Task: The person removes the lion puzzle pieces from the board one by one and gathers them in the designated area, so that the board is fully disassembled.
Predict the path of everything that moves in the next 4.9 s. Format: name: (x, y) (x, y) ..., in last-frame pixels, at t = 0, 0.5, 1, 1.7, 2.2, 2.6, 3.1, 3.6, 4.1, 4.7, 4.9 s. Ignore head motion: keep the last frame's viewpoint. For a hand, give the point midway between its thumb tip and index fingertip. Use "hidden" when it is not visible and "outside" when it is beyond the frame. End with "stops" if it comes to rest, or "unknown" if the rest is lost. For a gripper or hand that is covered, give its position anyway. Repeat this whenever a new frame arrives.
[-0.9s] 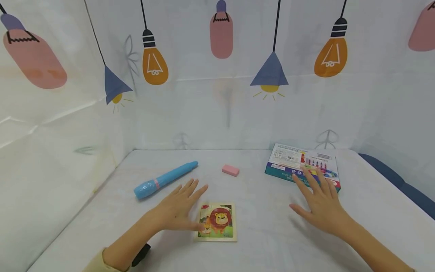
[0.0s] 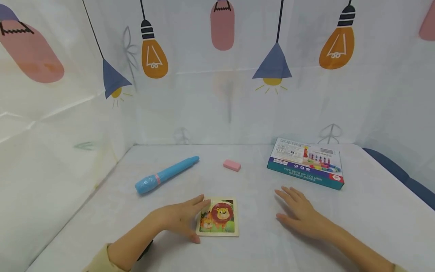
right hand: (277, 205) (260, 205) (242, 206) (232, 212) (231, 213) (232, 211) (232, 211) (231, 210) (231, 206) (229, 208) (231, 209)

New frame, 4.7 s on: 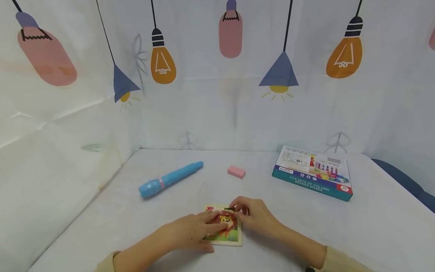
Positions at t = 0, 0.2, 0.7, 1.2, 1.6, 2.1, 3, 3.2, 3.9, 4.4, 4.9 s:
lion puzzle corner piece with dark green leaves: (231, 210) (232, 210) (234, 212) (250, 211) (260, 210) (269, 202) (284, 196) stops
right hand: (233, 214) (234, 216) (239, 218) (254, 212) (264, 211) (274, 202) (288, 196) (289, 197) (284, 199) (283, 202) (285, 203)

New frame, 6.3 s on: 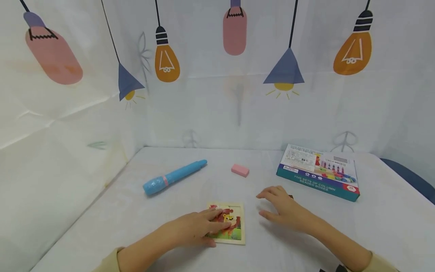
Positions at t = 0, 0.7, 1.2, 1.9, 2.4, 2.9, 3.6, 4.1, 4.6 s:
right hand: (260, 208) (240, 217) (236, 220) stops

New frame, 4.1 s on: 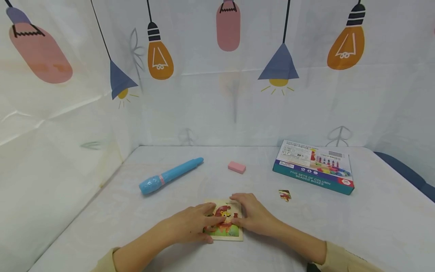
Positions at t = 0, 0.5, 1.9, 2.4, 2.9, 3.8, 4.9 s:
right hand: (230, 216) (229, 216) (229, 214) (224, 210) (225, 208) (225, 208) (226, 204)

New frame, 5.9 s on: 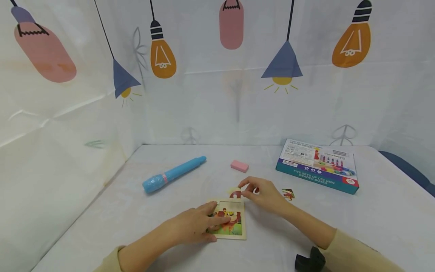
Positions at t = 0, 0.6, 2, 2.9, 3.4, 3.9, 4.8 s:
lion puzzle edge piece with red mane: (235, 193) (256, 188) (270, 191) stops
right hand: (240, 193) (262, 188) (277, 191) (279, 188) (283, 182) (286, 193) (288, 195)

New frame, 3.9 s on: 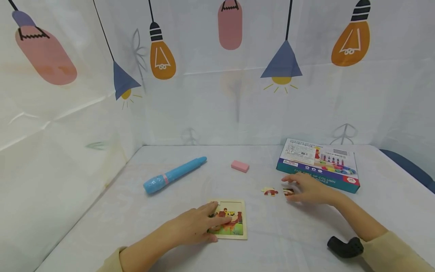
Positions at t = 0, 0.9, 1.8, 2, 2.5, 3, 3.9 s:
right hand: (287, 192) (288, 195) (281, 192) (274, 194) (261, 204) (246, 208) (222, 216)

